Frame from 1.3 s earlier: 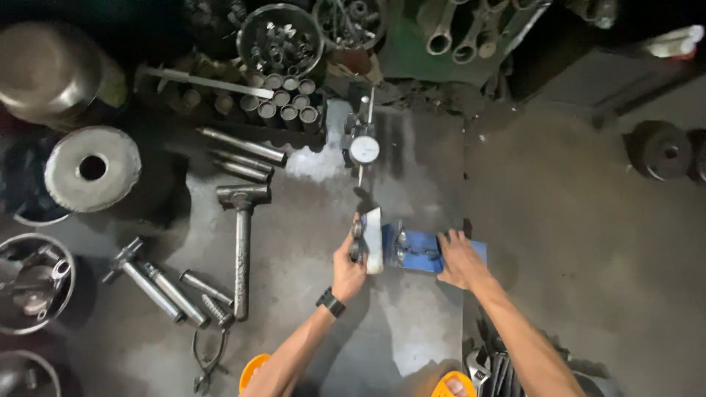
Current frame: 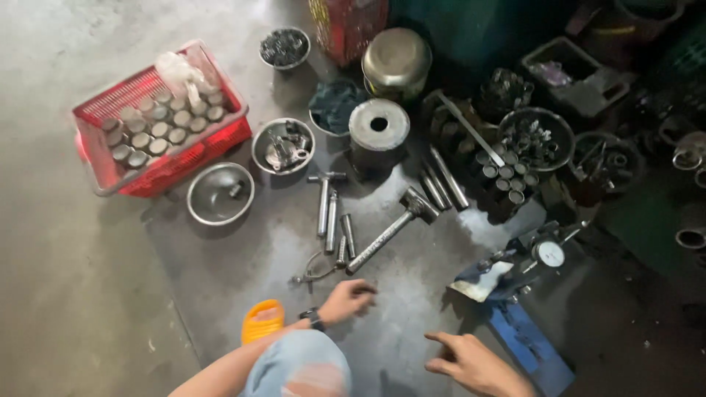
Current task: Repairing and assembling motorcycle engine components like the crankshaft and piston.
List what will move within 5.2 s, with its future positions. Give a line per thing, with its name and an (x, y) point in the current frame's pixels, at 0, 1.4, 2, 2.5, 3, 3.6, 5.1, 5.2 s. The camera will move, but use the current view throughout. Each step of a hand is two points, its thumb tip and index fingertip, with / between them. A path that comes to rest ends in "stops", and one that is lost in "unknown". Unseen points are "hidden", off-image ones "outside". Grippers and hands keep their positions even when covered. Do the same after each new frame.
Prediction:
steel cylinder block with centre hole: (378, 128) (378, 128) (378, 128) (373, 140) (385, 149) (376, 173) (382, 167) (379, 163)
crankshaft half with shaft: (278, 153) (278, 153) (278, 153) (278, 153) (278, 153) (278, 153) (267, 136) (263, 125)
left hand: (369, 297)/(375, 294) (286, 212)/(290, 212) (326, 196)/(332, 197) (329, 218)/(336, 220) (355, 172)/(368, 175) (342, 181)/(352, 180) (261, 136)/(261, 124) (254, 124)/(253, 111)
right hand: (429, 366)/(424, 334) (299, 162)/(304, 159) (328, 118)/(332, 114) (386, 127)/(379, 111) (388, 139)/(409, 138) (383, 129)/(399, 119) (372, 138)/(382, 120) (368, 131)/(376, 112)

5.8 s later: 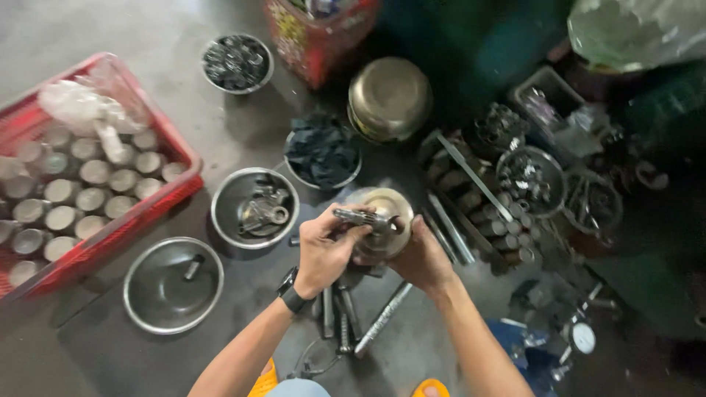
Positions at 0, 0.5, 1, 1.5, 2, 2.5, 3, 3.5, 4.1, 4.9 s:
crankshaft half with shaft: (378, 224) (420, 218) (375, 231) stops
ribbed steel rod: (344, 332) (344, 332) (344, 332) (344, 332) (344, 332) (344, 332) (344, 332) (344, 332) (342, 364) (343, 377)
left hand: (368, 226)/(368, 207) (329, 243)/(328, 226) (341, 238)/(344, 221) (386, 264)/(380, 203) (409, 287)/(418, 253) (390, 290)/(395, 271) (397, 299)/(404, 281) (355, 265)/(360, 254) (379, 236)/(378, 228) (381, 233)/(380, 224)
right hand: (421, 218)/(381, 216) (405, 244)/(431, 190) (373, 262)/(374, 206) (429, 253)/(430, 240) (489, 280)/(498, 283) (518, 270)/(523, 274) (475, 303)/(471, 305) (356, 332)/(357, 328) (353, 393)/(349, 380) (348, 390)/(345, 374)

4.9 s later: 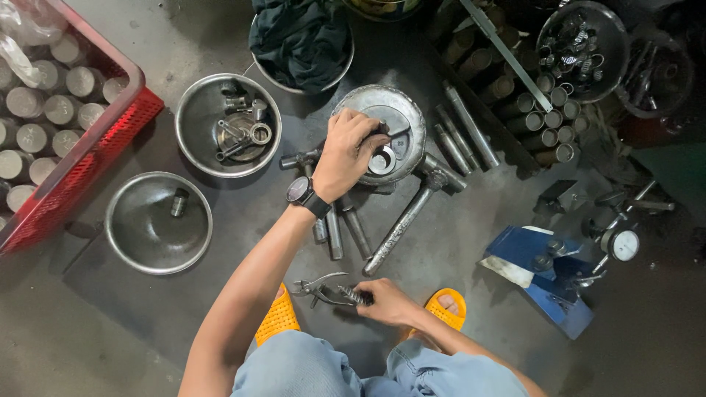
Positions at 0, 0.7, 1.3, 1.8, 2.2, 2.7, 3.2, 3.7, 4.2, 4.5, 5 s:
ribbed steel rod: (353, 296) (373, 273) (394, 122) (387, 214) (383, 215) (377, 215) stops
left hand: (383, 141)/(381, 129) (384, 146)/(382, 133) (368, 155)/(381, 135) (362, 204)/(353, 195) (419, 233)/(420, 219) (449, 238)/(467, 208) (392, 190)/(397, 151) (371, 187)/(358, 99) (375, 183)/(351, 87) (378, 183)/(355, 88) (340, 145)/(328, 101)
right hand: (359, 308)/(355, 292) (362, 288)/(361, 279) (383, 127)/(392, 105) (379, 217)/(390, 212) (422, 226)/(414, 213) (556, 195)/(562, 193) (549, 182)/(561, 181) (379, 191)/(401, 105) (375, 184)/(412, 99) (380, 185)/(415, 100) (376, 181)/(363, 110)

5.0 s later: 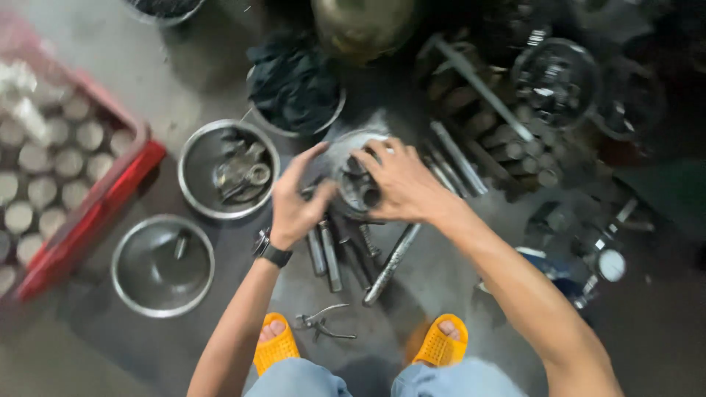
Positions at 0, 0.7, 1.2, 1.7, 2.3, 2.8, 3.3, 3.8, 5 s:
crankshaft half with shaft: (366, 180) (412, 163) (505, 126) (597, 158) (612, 162) (614, 163) (617, 159) (589, 160) (393, 224)
brown-handled deburring tool: hidden hidden (616, 171) outside outside outside outside (637, 187) hidden
left hand: (333, 184)/(321, 146) (405, 117)/(432, 134) (512, 92)/(501, 90) (625, 127)/(604, 144) (641, 129)/(614, 151) (644, 129)/(615, 150) (646, 127)/(617, 149) (631, 139)/(605, 141) (392, 282)/(406, 212)
right hand: (369, 214)/(354, 150) (667, 198)/(682, 174) (605, 176)/(623, 161) outside outside outside outside (633, 196)/(653, 182) (387, 302)/(374, 264)

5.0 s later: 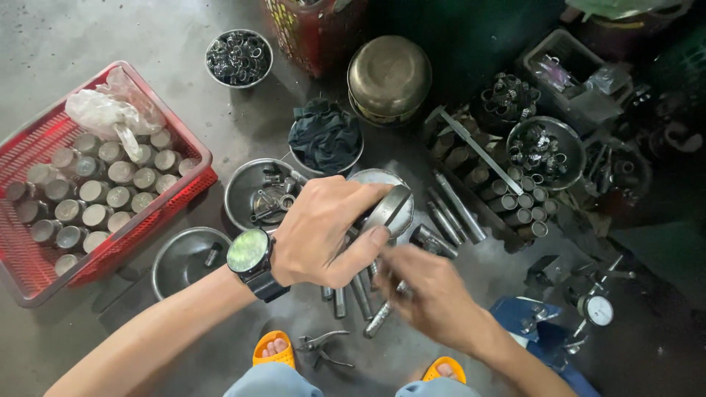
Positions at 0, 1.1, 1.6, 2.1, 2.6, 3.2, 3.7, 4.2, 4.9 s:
crankshaft half with shaft: (386, 212) (363, 212) (351, 242) (351, 251) (349, 236) (398, 193) (373, 207) (376, 211) (375, 218)
left hand: (379, 237)/(391, 193) (355, 227)/(366, 189) (346, 189)/(360, 214) (344, 194)/(368, 213) (328, 186)/(356, 200) (341, 148)/(358, 153) (347, 214)/(349, 189) (378, 239)/(362, 181) (375, 239)/(357, 184)
right hand: (381, 285)/(372, 247) (356, 310)/(349, 238) (395, 300)/(345, 265) (410, 243)/(357, 234) (394, 267)/(385, 192) (390, 227)/(404, 154) (373, 233)/(379, 178) (391, 223)/(394, 191) (346, 142)/(342, 119)

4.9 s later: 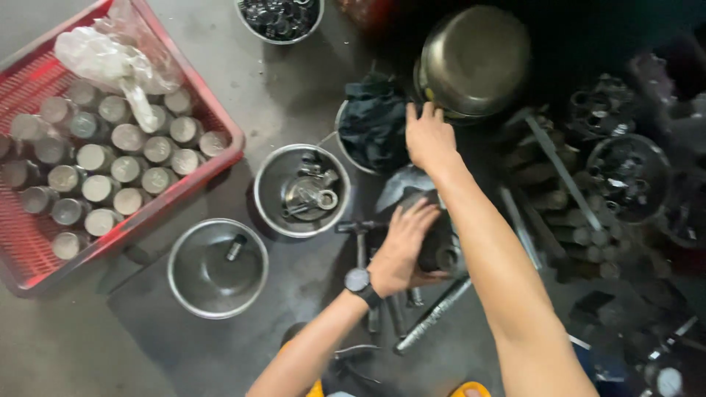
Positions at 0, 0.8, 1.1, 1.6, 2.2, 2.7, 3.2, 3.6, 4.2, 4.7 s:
steel crank pin: hidden hidden hidden (415, 295) (416, 343) (411, 342) (479, 328) (477, 329) (464, 332) (440, 341)
left hand: (445, 277)/(437, 211) (361, 223)/(361, 194) (338, 176)/(336, 173) (402, 303)/(418, 276) (455, 281)/(470, 211) (452, 278)/(464, 203) (451, 280)/(465, 208) (450, 279)/(464, 210) (448, 279)/(457, 209) (455, 277)/(458, 206)
right hand: (413, 138)/(413, 109) (385, 178)/(390, 151) (459, 225)/(467, 197) (415, 305)/(411, 267) (410, 362)/(408, 331) (414, 358)/(407, 334) (494, 343)/(479, 316) (479, 347)/(486, 319) (454, 344)/(467, 326) (434, 355)/(441, 332)

